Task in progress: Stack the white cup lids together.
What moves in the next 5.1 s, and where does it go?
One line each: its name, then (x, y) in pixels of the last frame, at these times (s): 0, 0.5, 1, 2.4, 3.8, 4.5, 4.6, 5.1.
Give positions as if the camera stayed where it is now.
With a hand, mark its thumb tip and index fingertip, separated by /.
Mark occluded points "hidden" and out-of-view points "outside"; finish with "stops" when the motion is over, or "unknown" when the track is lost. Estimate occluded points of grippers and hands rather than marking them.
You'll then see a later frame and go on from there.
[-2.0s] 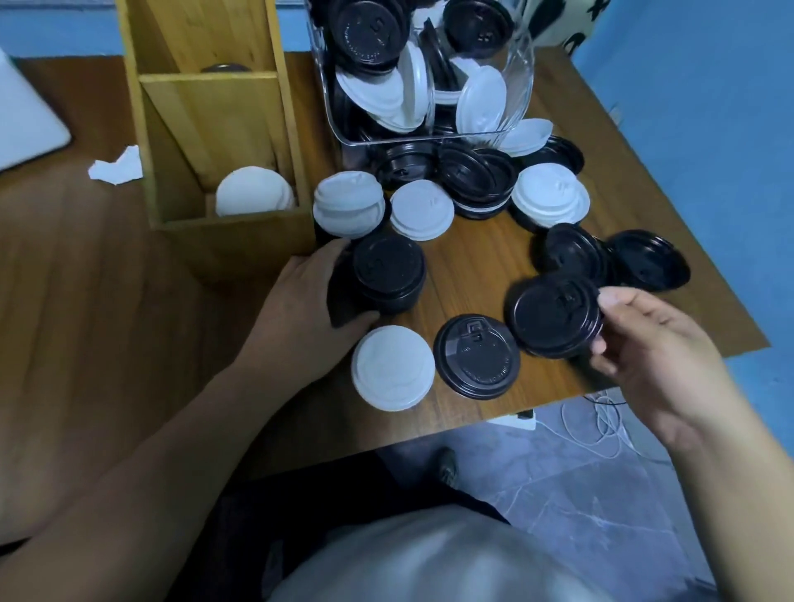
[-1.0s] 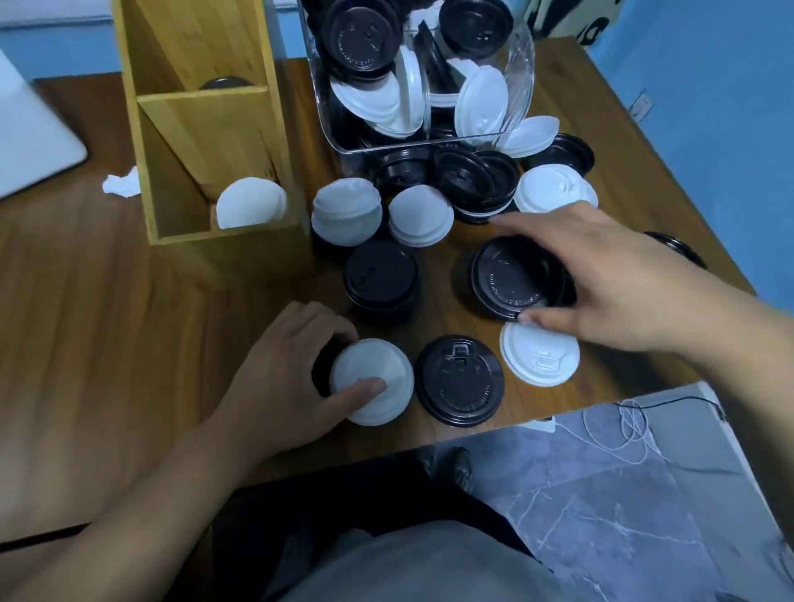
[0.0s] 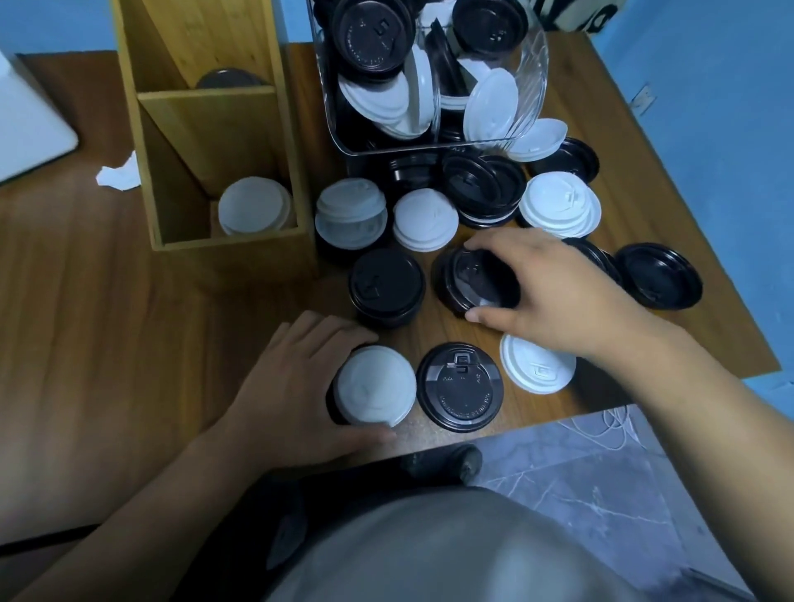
black cup lid: (478, 281) (491, 382) (453, 378) (489, 340) (458, 375) stops
black cup lid with flip tab: (459, 386) (459, 386) hidden (473, 343) (449, 380) hidden hidden hidden
left hand: (398, 434)/(373, 344) (395, 431)/(371, 349) (389, 433)/(366, 351) (385, 425)/(365, 346) (385, 427)/(378, 342) (379, 425)/(370, 335) stops
right hand: (470, 323)/(468, 247) (453, 407)/(493, 346) (416, 404)/(475, 366) (479, 334)/(492, 301) (451, 406)/(449, 334) (476, 401)/(455, 334) (532, 380)/(512, 319) (526, 374)/(561, 311)

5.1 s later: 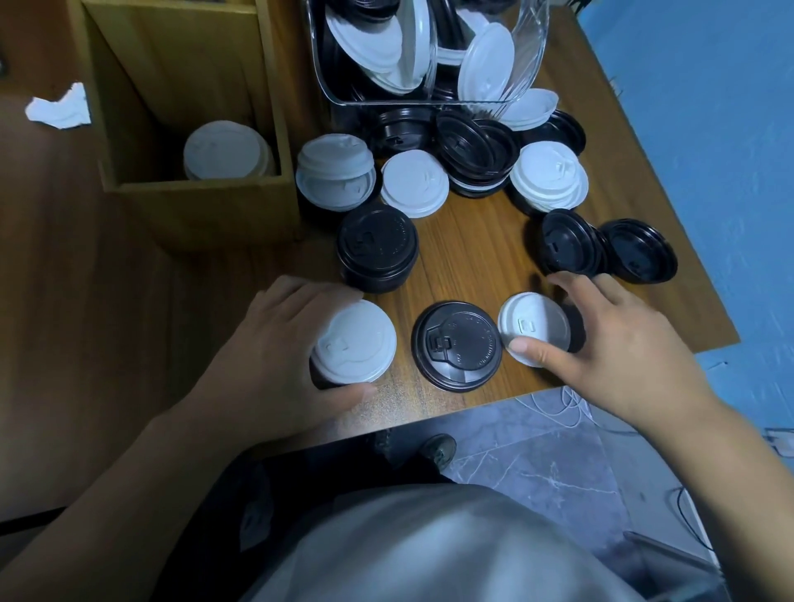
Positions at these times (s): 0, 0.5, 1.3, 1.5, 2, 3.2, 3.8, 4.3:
white cup lid: (535, 329) (487, 301) (370, 345) (369, 341) (369, 341) hidden hidden hidden
white cup lid: (414, 184) (414, 184) (414, 184) (414, 184) (452, 262) (366, 337) stops
left hand: (370, 392)/(351, 302) (364, 396)/(356, 299) (368, 394)/(365, 295) (366, 388)/(365, 297) (367, 388)/(364, 296) (360, 389)/(357, 281) (371, 385)/(364, 298) (370, 386)/(365, 296)
right hand: (518, 343)/(551, 281) (478, 338)/(492, 269) (369, 350)/(363, 308) (440, 216)/(425, 185) (466, 288)/(424, 233) (340, 377)/(356, 300) (376, 192)/(373, 180) (341, 163)/(340, 138)

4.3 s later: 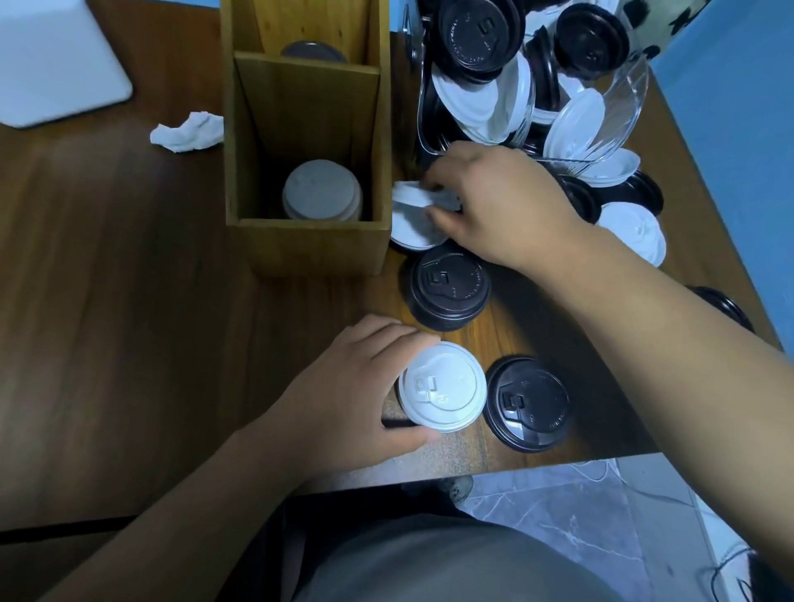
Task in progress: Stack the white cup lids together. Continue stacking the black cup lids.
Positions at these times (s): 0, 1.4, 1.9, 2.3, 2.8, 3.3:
white cup lid: (424, 196) (512, 319) (496, 350) (443, 385) stops
white cup lid: (417, 226) (417, 226) (417, 226) (417, 226) (417, 226) (432, 195)
right hand: (429, 210)/(429, 185) (513, 317)/(518, 276) (490, 394)/(497, 312) (433, 427)/(431, 349) (479, 244)/(468, 232) (464, 223)/(464, 221)

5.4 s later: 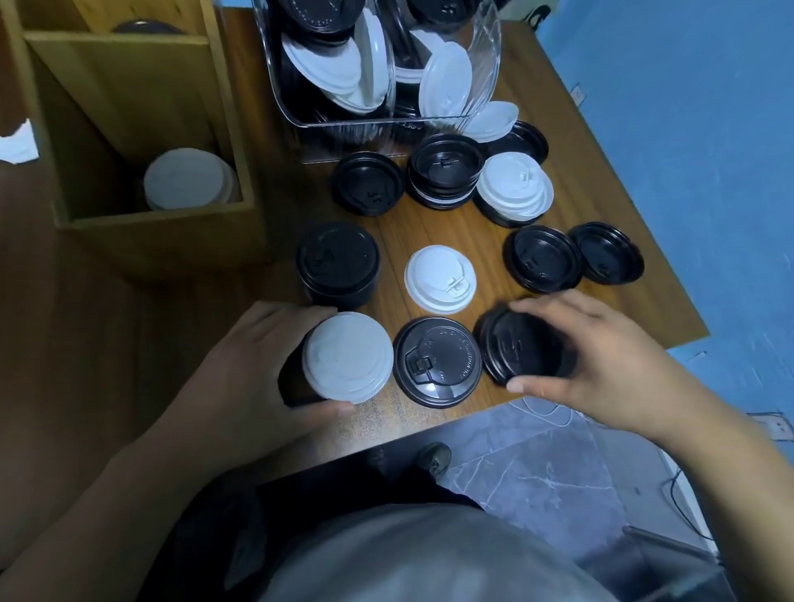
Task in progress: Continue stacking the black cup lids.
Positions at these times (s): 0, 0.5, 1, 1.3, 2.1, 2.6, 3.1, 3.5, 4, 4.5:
white cup lid: (440, 279) (440, 279) (440, 279) (440, 279) (440, 279) (440, 279) (440, 279) (440, 279) (437, 268) (363, 328)
black cup lid: (521, 346) (439, 354) (433, 359) (433, 360) (433, 355) (459, 334) (436, 355) (436, 355) (436, 355) (446, 349)
right hand: (511, 391)/(508, 308) (419, 402)/(429, 315) (422, 403)/(407, 323) (421, 409)/(401, 324) (418, 408)/(427, 325) (464, 385)/(441, 295) (434, 403)/(411, 312) (445, 317)/(429, 268) (426, 300)/(424, 227) (340, 381)/(371, 296)

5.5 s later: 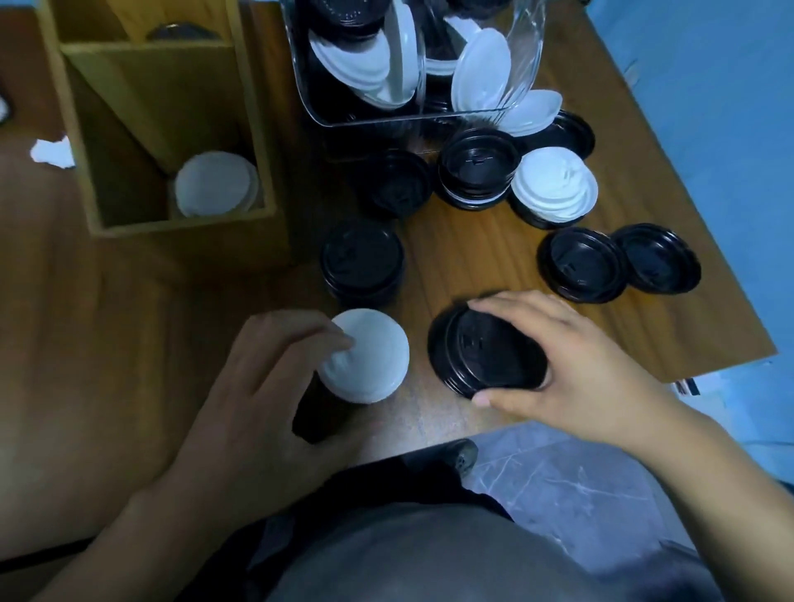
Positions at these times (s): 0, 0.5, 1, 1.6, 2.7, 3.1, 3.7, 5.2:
black cup lid: (491, 350) (520, 300) (512, 320) (552, 293) (517, 320) (479, 299) stops
black cup lid: (583, 263) (583, 263) (583, 263) (583, 263) (583, 263) (583, 263) (588, 257) (564, 311)
wide black cup lid: hidden hidden hidden hidden hidden hidden (627, 263) (691, 338)
right hand: (478, 404)/(469, 305) (540, 344)/(523, 264) (513, 369)/(500, 275) (581, 291)/(531, 243) (516, 370)/(492, 278) (479, 339)/(462, 264) (611, 287)/(609, 285) (663, 380)/(666, 296)

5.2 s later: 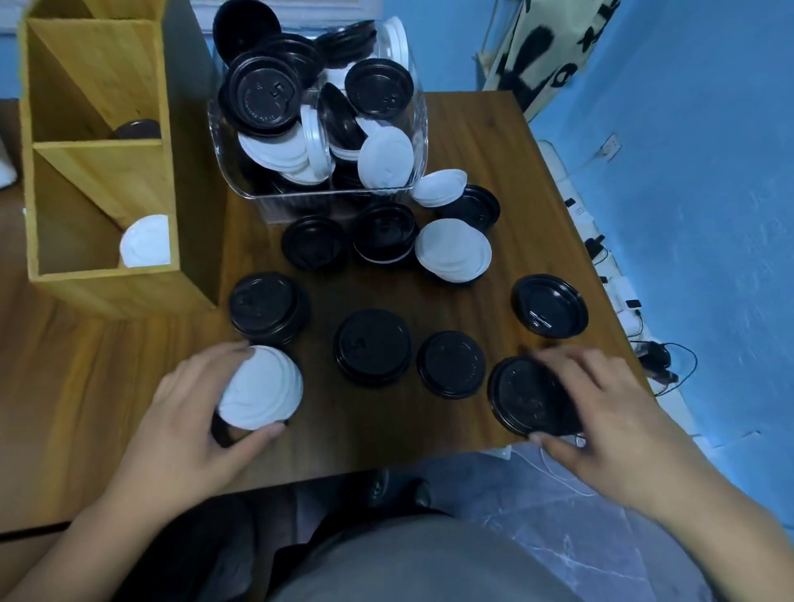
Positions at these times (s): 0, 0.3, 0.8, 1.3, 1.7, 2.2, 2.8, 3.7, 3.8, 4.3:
white cup lid: (258, 386) (258, 386) (258, 386) (258, 386) (259, 387) (359, 396) (371, 384) stops
stack of white cup lids: (262, 390) (262, 390) (262, 390) (262, 390) (262, 391) (361, 400) (372, 388) stops
black cup lid: (450, 364) (450, 364) (450, 364) (455, 363) (459, 363) (464, 362) (459, 332) (303, 305) (300, 304) (296, 300)
wide black cup lid: (530, 395) (524, 398) (531, 402) (375, 343) (366, 341) (387, 316) stops
stack of black cup lids: (267, 308) (267, 308) (267, 308) (267, 308) (267, 308) (267, 308) (268, 308) (309, 322) (308, 321) (305, 314)
left hand: (280, 427)/(255, 358) (282, 424)/(253, 358) (278, 428)/(253, 357) (272, 431)/(242, 351) (267, 433)/(243, 354) (367, 444)/(350, 360) (276, 356)/(221, 293) (324, 344)/(286, 269) (322, 337)/(288, 272) (318, 336)/(283, 270)
right hand: (525, 434)/(533, 355) (514, 439)/(514, 345) (525, 450)/(525, 355) (355, 377)/(353, 298) (346, 374)/(341, 293) (447, 398)/(461, 326) (441, 361)/(461, 303) (296, 326)/(271, 278) (292, 328)/(275, 281) (380, 219)/(386, 230)

